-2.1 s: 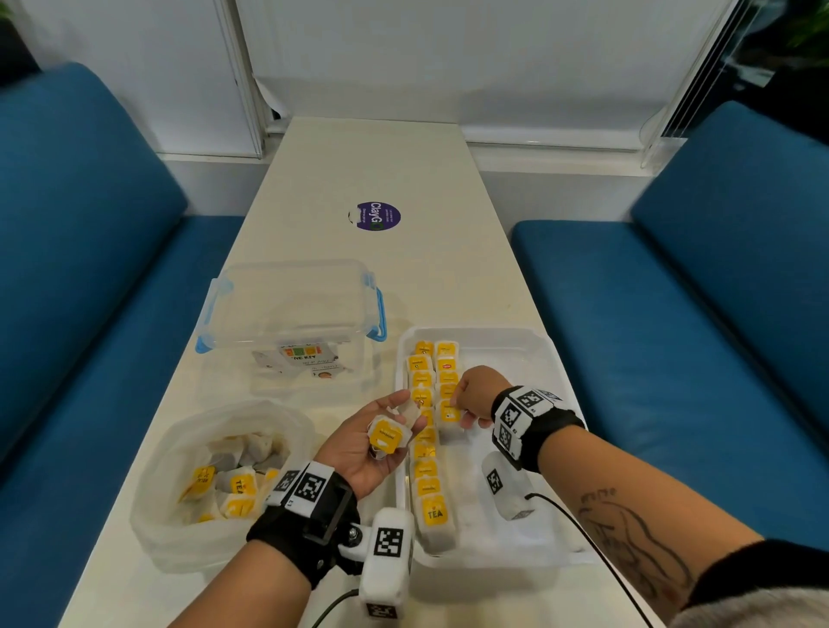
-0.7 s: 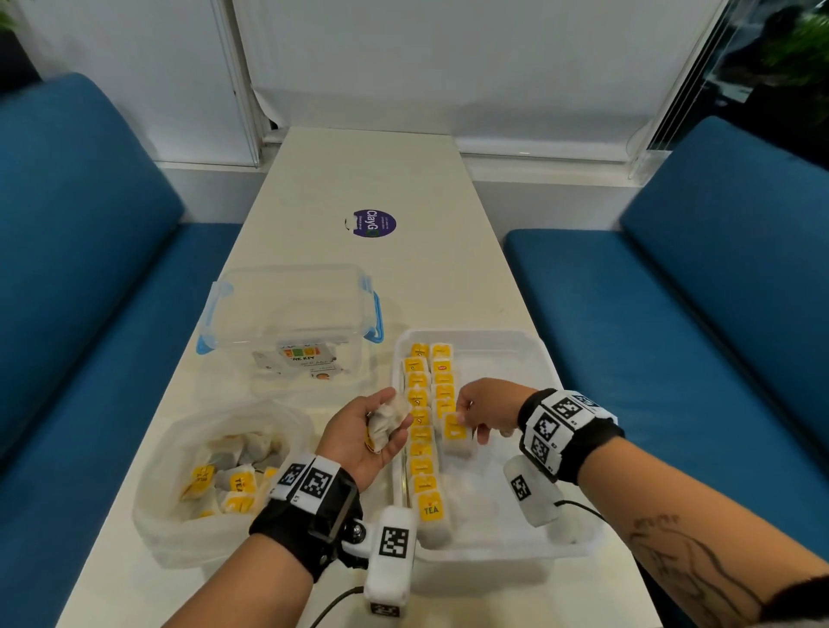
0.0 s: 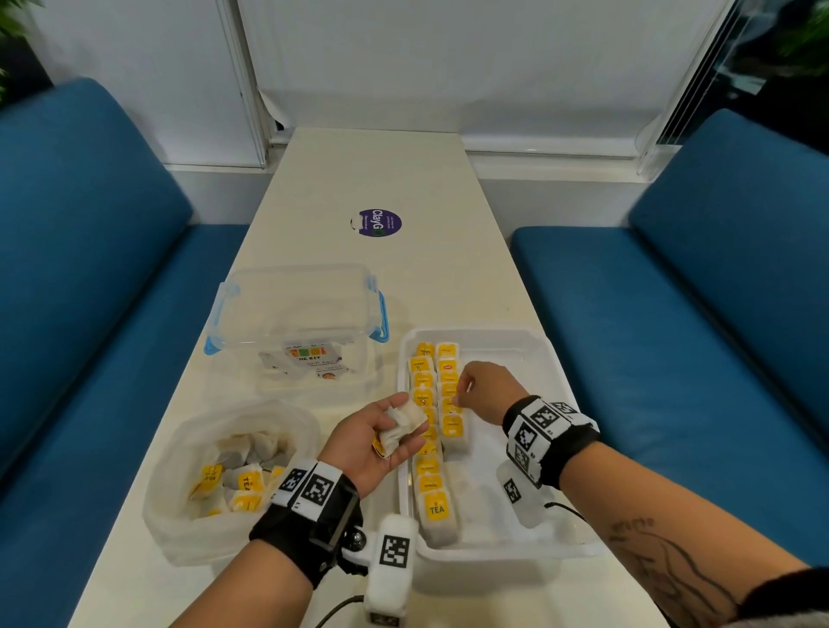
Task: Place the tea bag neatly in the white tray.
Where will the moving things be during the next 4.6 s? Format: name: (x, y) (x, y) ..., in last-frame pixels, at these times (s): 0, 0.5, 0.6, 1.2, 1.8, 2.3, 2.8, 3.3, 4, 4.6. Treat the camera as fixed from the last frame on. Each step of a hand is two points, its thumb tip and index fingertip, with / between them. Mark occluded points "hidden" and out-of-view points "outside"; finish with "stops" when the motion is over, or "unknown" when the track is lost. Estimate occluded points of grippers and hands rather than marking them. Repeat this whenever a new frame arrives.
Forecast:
tea bag with yellow tag: (394, 433) (425, 406) (429, 406) (449, 398) (454, 385) (483, 405) (486, 419) (476, 426) (455, 443) (461, 448)
tea bag with yellow tag: (411, 416) (419, 418) (421, 419) (433, 422) (435, 420) (420, 416) (417, 413) (408, 415) (409, 419) (447, 417)
left hand: (396, 423)/(414, 399) (422, 387)/(440, 374) (424, 388)/(437, 375) (436, 385)/(447, 386) (431, 380)/(446, 387) (427, 405)/(427, 396) (418, 404)/(420, 393) (411, 406)/(411, 397) (401, 412)/(413, 398) (443, 405)/(463, 398)
right hand: (455, 397)/(462, 394) (414, 435)/(430, 394) (418, 430)/(436, 396) (465, 386)/(462, 373) (463, 363)/(461, 375) (473, 392)/(481, 394) (481, 406)/(484, 410) (476, 412)/(488, 411) (451, 431)/(466, 423) (464, 411)/(461, 404)

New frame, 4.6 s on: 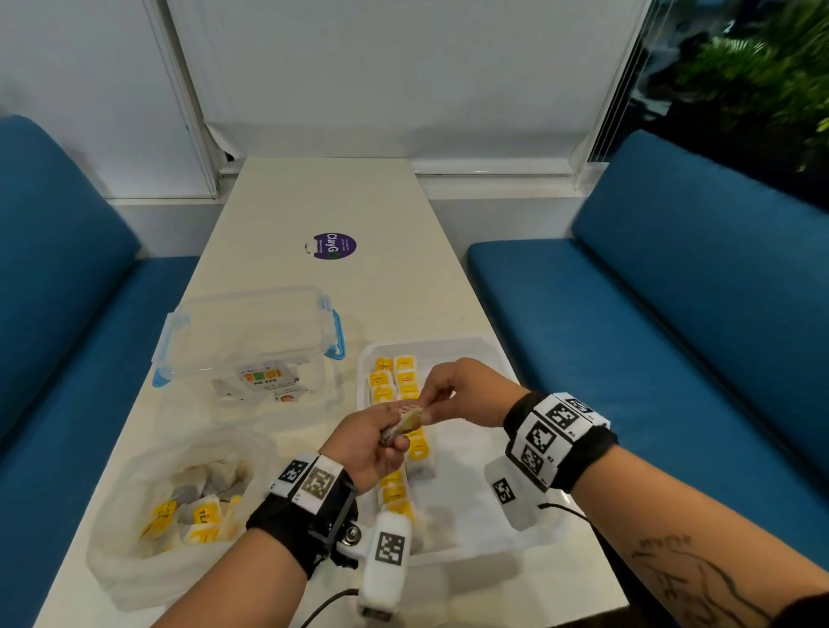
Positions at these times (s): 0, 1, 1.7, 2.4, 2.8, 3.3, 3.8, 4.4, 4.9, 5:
tea bag with yellow tag: (403, 425) (422, 473) stops
bunch of tea bags: hidden hidden hidden hidden hidden hidden (179, 502) (195, 496) (164, 401) (156, 368)
left hand: (399, 414)/(418, 405) (373, 462)/(360, 412) (367, 420)/(362, 384) (145, 536)/(154, 482) (134, 537)/(151, 468) (142, 536)/(165, 464) (143, 525)/(158, 459) (137, 538)/(164, 460) (103, 432)/(134, 419) (77, 386)/(147, 371)
right hand: (419, 417)/(416, 411) (429, 460)/(442, 469) (400, 411)/(429, 416) (165, 538)/(179, 505) (186, 546)/(174, 514) (203, 556)/(201, 536) (185, 506)/(171, 503) (215, 531)/(229, 527) (185, 434)/(152, 415) (177, 406)/(137, 378)

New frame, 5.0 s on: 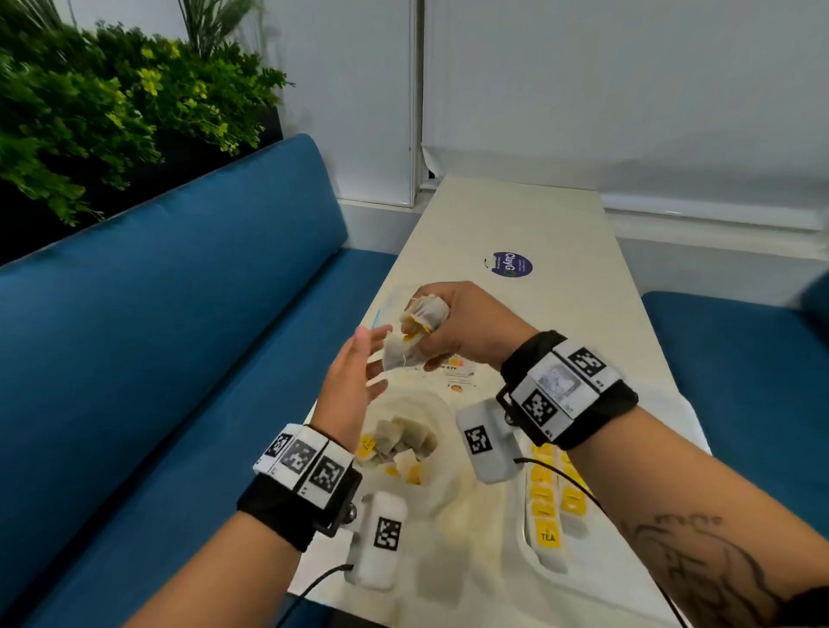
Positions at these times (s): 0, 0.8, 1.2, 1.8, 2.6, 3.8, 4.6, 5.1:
bunch of tea bags: (417, 328) (568, 415) (595, 457) (578, 460) (538, 450) (574, 465) (557, 455) (541, 444)
tea bag with yellow tag: hidden hidden (596, 422) (601, 438) (596, 525) (581, 515) stops
tea bag with yellow tag: hidden hidden hidden hidden hidden hidden (591, 438) (613, 469)
left hand: (360, 326)/(396, 329) (585, 421)/(591, 377) (608, 450)/(626, 417) (602, 435)/(591, 430) (551, 434)/(555, 426) (585, 446)/(592, 441) (586, 430)/(576, 432) (558, 417)/(561, 423)
right hand: (419, 361)/(409, 331) (607, 396)/(604, 363) (608, 419)/(618, 421) (610, 438)/(605, 399) (607, 516)/(606, 515) (570, 486)/(574, 451) (586, 443)/(594, 439) (612, 470)/(624, 483)

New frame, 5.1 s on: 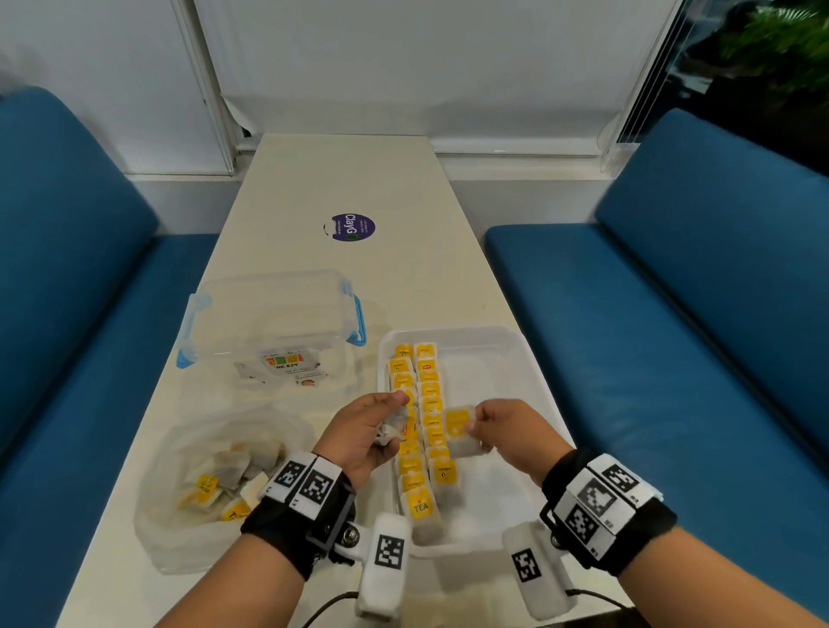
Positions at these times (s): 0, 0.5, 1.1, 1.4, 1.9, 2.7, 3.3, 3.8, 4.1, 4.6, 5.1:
bunch of tea bags: (392, 425) (381, 447) (377, 450) (404, 430) (418, 417) (426, 425) (417, 429) (421, 425) (412, 427) (406, 438) (406, 433)
tea bag with yellow tag: (461, 427) (452, 500) stops
tea bag with yellow tag: hidden hidden hidden hidden hidden (425, 389) (468, 368) (448, 358) (462, 338) (452, 359) (447, 353)
left hand: (405, 391)/(408, 397) (397, 415)/(399, 415) (390, 420)/(395, 417) (411, 409)/(419, 397) (420, 393)/(423, 373) (435, 399)/(438, 384) (430, 399)/(430, 382) (436, 394)/(436, 385) (424, 402)/(424, 393) (416, 407)/(420, 396) (416, 407)/(420, 396)
right hand: (464, 425)/(473, 436) (461, 494)/(466, 499) (451, 486)/(470, 483) (464, 398)/(459, 390) (429, 399)/(430, 411) (433, 389)/(441, 390) (454, 353)/(454, 352) (455, 344)/(459, 349) (472, 329)/(476, 334) (460, 351)/(456, 351) (450, 350)/(451, 348)

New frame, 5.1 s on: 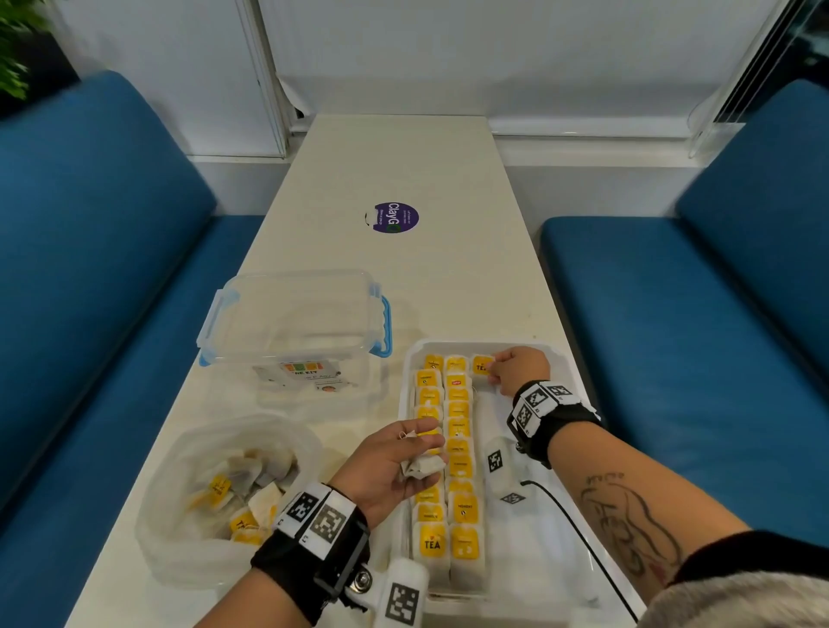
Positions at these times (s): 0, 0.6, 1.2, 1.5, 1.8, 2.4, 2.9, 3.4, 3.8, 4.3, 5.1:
bunch of tea bags: (422, 465) (433, 433) hidden hidden hidden hidden hidden hidden hidden hidden hidden
tea bag with yellow tag: hidden hidden (450, 407) (467, 386) (507, 377) (493, 386) (484, 381) stops
tea bag with yellow tag: hidden hidden hidden hidden (416, 444) (410, 447) (412, 456) (429, 444) (451, 436) (478, 409) (488, 399)
left hand: (436, 436)/(442, 423) (418, 393)/(439, 382) (449, 401)/(439, 412) (442, 400)/(441, 391) (425, 428)/(432, 405) (422, 433)/(436, 421) (428, 435)/(433, 419) (430, 410)/(442, 417) (443, 408)/(462, 426) (452, 434)/(455, 429) (406, 467)/(404, 405)
right hand: (486, 365)/(486, 364) (453, 455)/(423, 423) (463, 421)/(455, 395) (478, 379)/(479, 379) (523, 369)/(513, 371) (504, 382)/(499, 386) (494, 375)/(495, 376) (464, 432)/(438, 411) (466, 425)/(476, 428) (479, 390)/(492, 403) (494, 384)/(493, 388)

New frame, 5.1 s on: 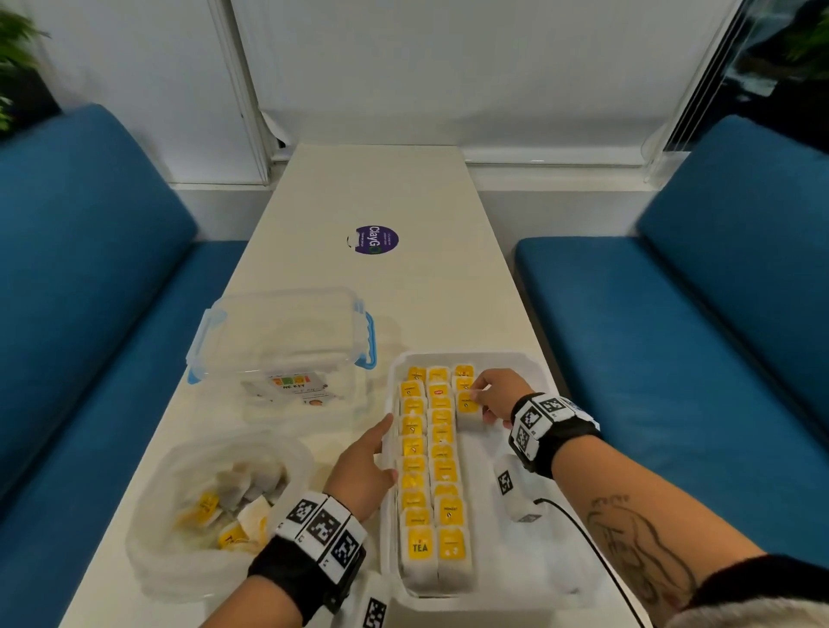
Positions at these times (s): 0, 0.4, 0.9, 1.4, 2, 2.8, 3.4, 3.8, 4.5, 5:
bunch of tea bags: hidden hidden hidden (209, 515) (224, 510) (198, 429) (376, 420) (438, 408) (428, 420) (422, 430)
tea bag with yellow tag: hidden hidden hidden hidden hidden hidden hidden hidden (459, 388) (477, 373)
left hand: (392, 473)/(389, 415) (400, 474)/(388, 417) (194, 457)/(155, 409) (147, 528)/(161, 462) (128, 535)/(154, 453) (128, 430)/(135, 374) (377, 371)/(403, 370) (439, 390)/(461, 379) (432, 402)/(441, 385) (426, 408)/(436, 404)
right hand: (474, 391)/(473, 395) (476, 376)/(486, 375) (247, 458)/(235, 454) (236, 534)/(223, 503) (255, 534)/(258, 499) (195, 430)/(196, 409) (385, 417)/(369, 387) (470, 398)/(462, 344) (460, 410)/(457, 372) (492, 354)/(492, 361)

